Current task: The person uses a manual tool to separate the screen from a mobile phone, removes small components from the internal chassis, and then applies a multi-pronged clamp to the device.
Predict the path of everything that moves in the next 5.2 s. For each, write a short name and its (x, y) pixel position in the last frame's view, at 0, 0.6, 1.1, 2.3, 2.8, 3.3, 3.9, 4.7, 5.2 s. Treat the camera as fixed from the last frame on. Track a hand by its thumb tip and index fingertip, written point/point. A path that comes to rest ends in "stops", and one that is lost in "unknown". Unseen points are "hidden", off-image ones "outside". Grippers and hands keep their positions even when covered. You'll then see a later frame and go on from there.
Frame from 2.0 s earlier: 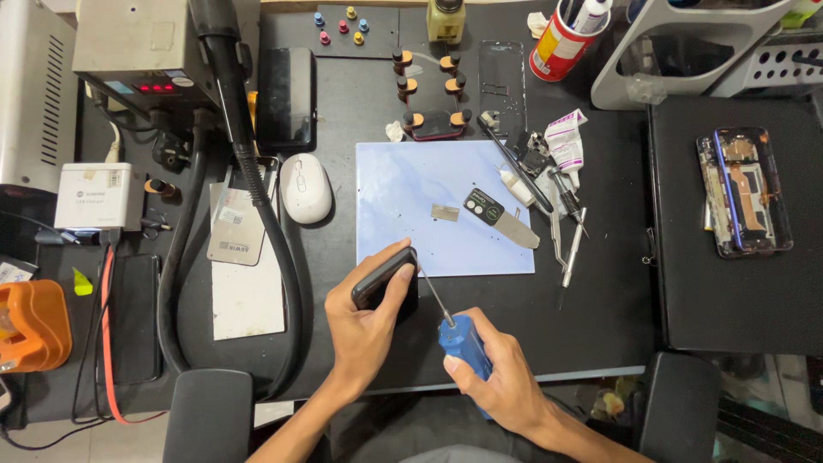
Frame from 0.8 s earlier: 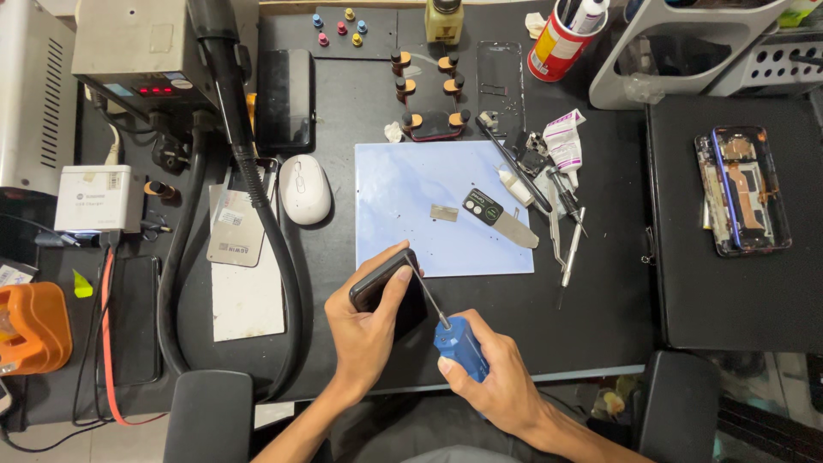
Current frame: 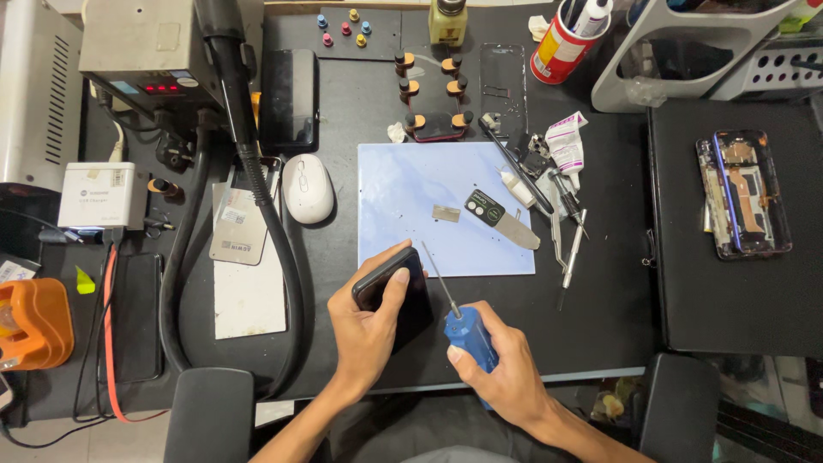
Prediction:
black smartphone: (399, 296) (401, 297) (400, 298) (389, 265) (386, 266) (381, 262) (372, 255) (364, 248) (361, 246)
blue rotary tool with metal shaft: (472, 343) (466, 348) (466, 347) (514, 297) (508, 309) (505, 316) (500, 327) stops
left hand: (402, 272)/(405, 246) (402, 272)/(408, 246) (400, 271)/(406, 245) (381, 243)/(396, 232) (400, 277)/(388, 210) (397, 272)/(384, 208) (390, 262)/(377, 205) (383, 255)/(360, 201) (381, 255)/(351, 196)
right hand: (450, 349)/(456, 327) (444, 358)/(450, 331) (444, 358)/(450, 330) (494, 312)/(498, 267) (490, 325)/(493, 279) (492, 334)/(488, 289) (487, 346)/(478, 303) stops

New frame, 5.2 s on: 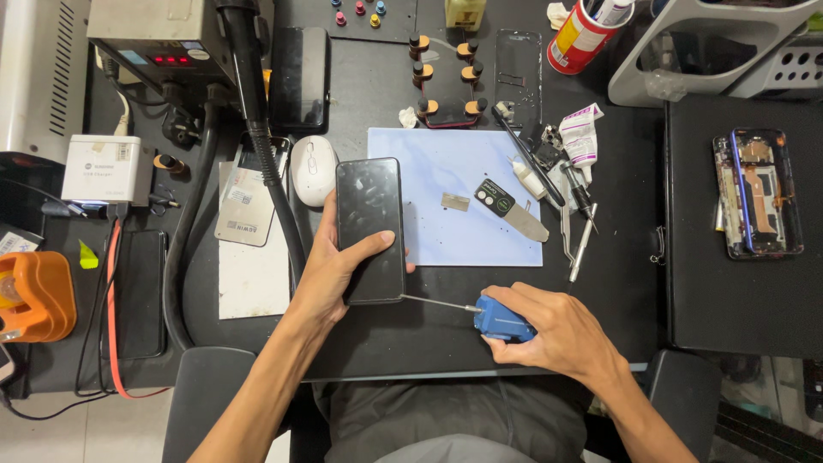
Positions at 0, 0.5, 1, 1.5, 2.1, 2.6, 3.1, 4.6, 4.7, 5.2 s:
black smartphone: (370, 230) (362, 222) (360, 207) (358, 207) (354, 200) (352, 202) (355, 202) (352, 202) (352, 202) (445, 230)
blue rotary tool with metal shaft: (505, 322) (501, 310) (497, 305) (498, 306) (494, 309) (488, 317) (500, 305) (476, 326) (475, 327) (569, 276)
left hand: (391, 240)/(362, 178) (378, 222)/(349, 185) (387, 241)/(315, 177) (384, 243)/(306, 178) (384, 240)/(304, 172) (382, 240)/(314, 169) (386, 241)/(316, 166) (384, 240)/(311, 171) (383, 241)/(306, 174) (412, 275)/(412, 190)
right hand: (494, 339)/(489, 295) (485, 327)/(488, 281) (473, 316)/(486, 279) (473, 316)/(487, 282) (471, 324)/(483, 286) (466, 331)/(477, 288) (477, 316)/(490, 278) (457, 341)/(463, 298) (457, 343)/(461, 301) (549, 275)/(563, 241)

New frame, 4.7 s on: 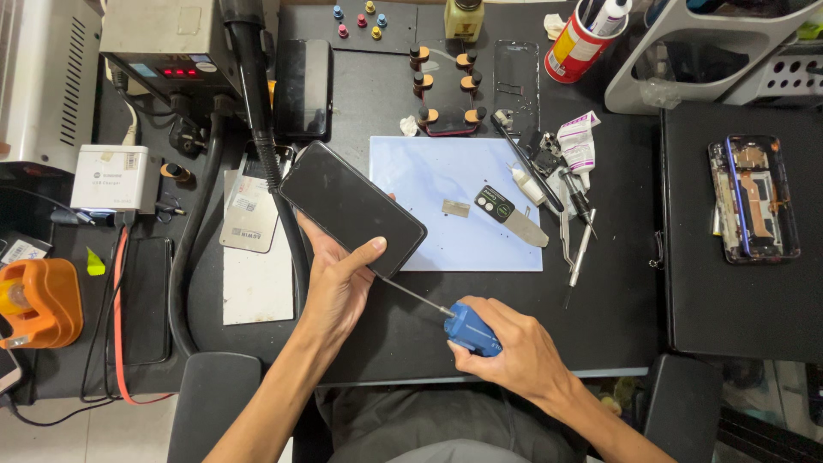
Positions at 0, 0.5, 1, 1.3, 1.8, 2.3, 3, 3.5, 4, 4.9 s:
black smartphone: (352, 210) (443, 236) (386, 311) (381, 309) (375, 304) (373, 300) stops
blue rotary tool with metal shaft: (475, 332) (567, 281) (522, 307) stops
left hand: (383, 247)/(307, 183) (412, 281)/(411, 197) (417, 275)/(417, 262) (414, 275)/(414, 258) (413, 275)/(405, 266) (411, 273)/(397, 266) (409, 268)/(395, 264) stops
right hand: (457, 348)/(461, 307) (547, 280)/(560, 246) (503, 321)/(505, 275) (505, 321)/(509, 279) (503, 327)/(503, 285) stops

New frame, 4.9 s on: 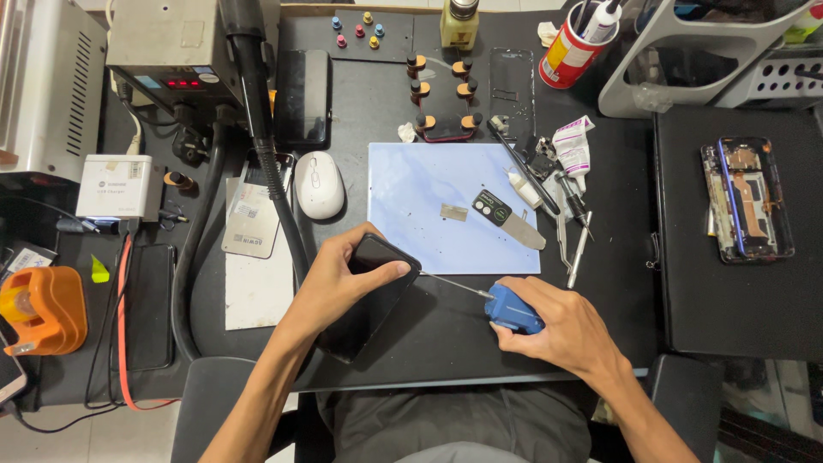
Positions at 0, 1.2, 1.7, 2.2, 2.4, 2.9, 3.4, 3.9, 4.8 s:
black smartphone: (368, 300) (371, 304) (370, 305) (371, 304) (370, 304) (372, 305) (374, 307) (374, 306) (400, 271)
blue rotary tool with metal shaft: (516, 311) (508, 316) (507, 315) (503, 321) (501, 321) (499, 326) (502, 320) (503, 319) (537, 289)
left hand: (405, 269)/(389, 264) (403, 264)/(394, 259) (403, 264)/(397, 255) (402, 261)/(395, 257) (401, 259)/(395, 254) (399, 260)/(392, 256) (400, 260)/(394, 257) (400, 258)/(394, 256) (384, 229)/(383, 217)
right hand: (499, 328)/(500, 288) (491, 333)/(492, 292) (490, 331)/(493, 288) (486, 337)/(486, 298) (485, 338)/(485, 297) (485, 342)/(481, 303) (486, 337)/(485, 296) (487, 335)/(487, 295) (514, 290)/(514, 263)

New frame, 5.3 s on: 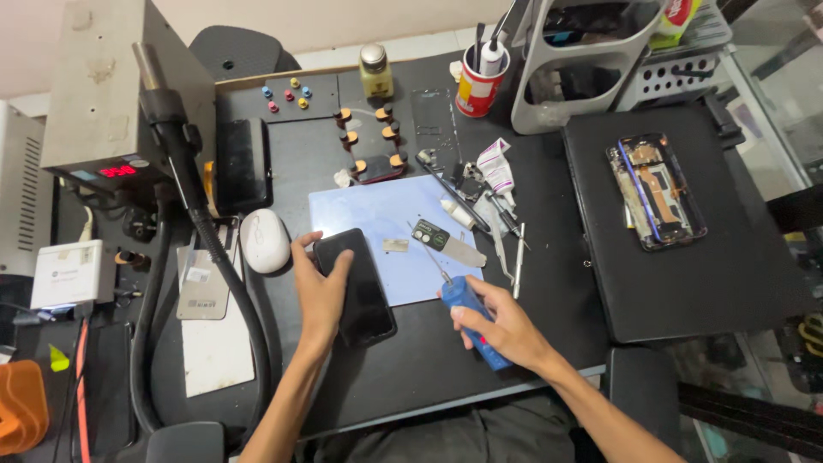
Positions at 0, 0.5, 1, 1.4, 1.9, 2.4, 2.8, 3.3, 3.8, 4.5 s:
blue rotary tool with metal shaft: (473, 318) (460, 329) (446, 328) (442, 335) (435, 328) (424, 321) (441, 317) (467, 300) (481, 295) (557, 259)
left hand: (348, 256)/(321, 237) (362, 267)/(338, 245) (366, 273)/(345, 247) (376, 267)/(381, 267) (353, 257)/(360, 258) (335, 256)/(340, 254) (273, 236)/(282, 257) (348, 261)/(341, 260) (374, 269)/(369, 260) (381, 284)/(328, 250)
right hand: (455, 313)/(441, 298) (446, 311)/(422, 310) (431, 309)/(411, 311) (424, 322)/(405, 317) (412, 327)/(405, 316) (401, 332)/(407, 308) (418, 306)/(417, 305) (443, 291)/(447, 285) (460, 283)/(461, 271) (531, 257)/(569, 234)

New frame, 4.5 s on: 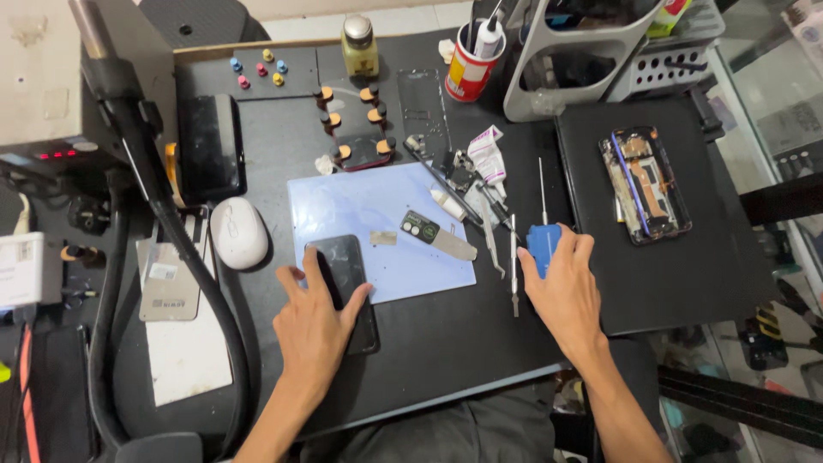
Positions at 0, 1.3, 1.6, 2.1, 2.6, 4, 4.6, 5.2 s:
black smartphone: (342, 295) (381, 313) (410, 350) (400, 304) (308, 134) (260, 148) stops
left hand: (367, 286)/(310, 250) (368, 287)/(372, 281) (409, 323)/(410, 323) (367, 291)/(368, 258) (328, 262)/(330, 245) (328, 263)/(342, 261) stops
right hand: (522, 255)/(560, 230) (445, 300)/(447, 319) (444, 307)/(431, 294) (407, 322)/(397, 296) (314, 123)/(316, 123) (291, 174)/(286, 158) (283, 151)/(296, 120) (326, 143)/(361, 85)

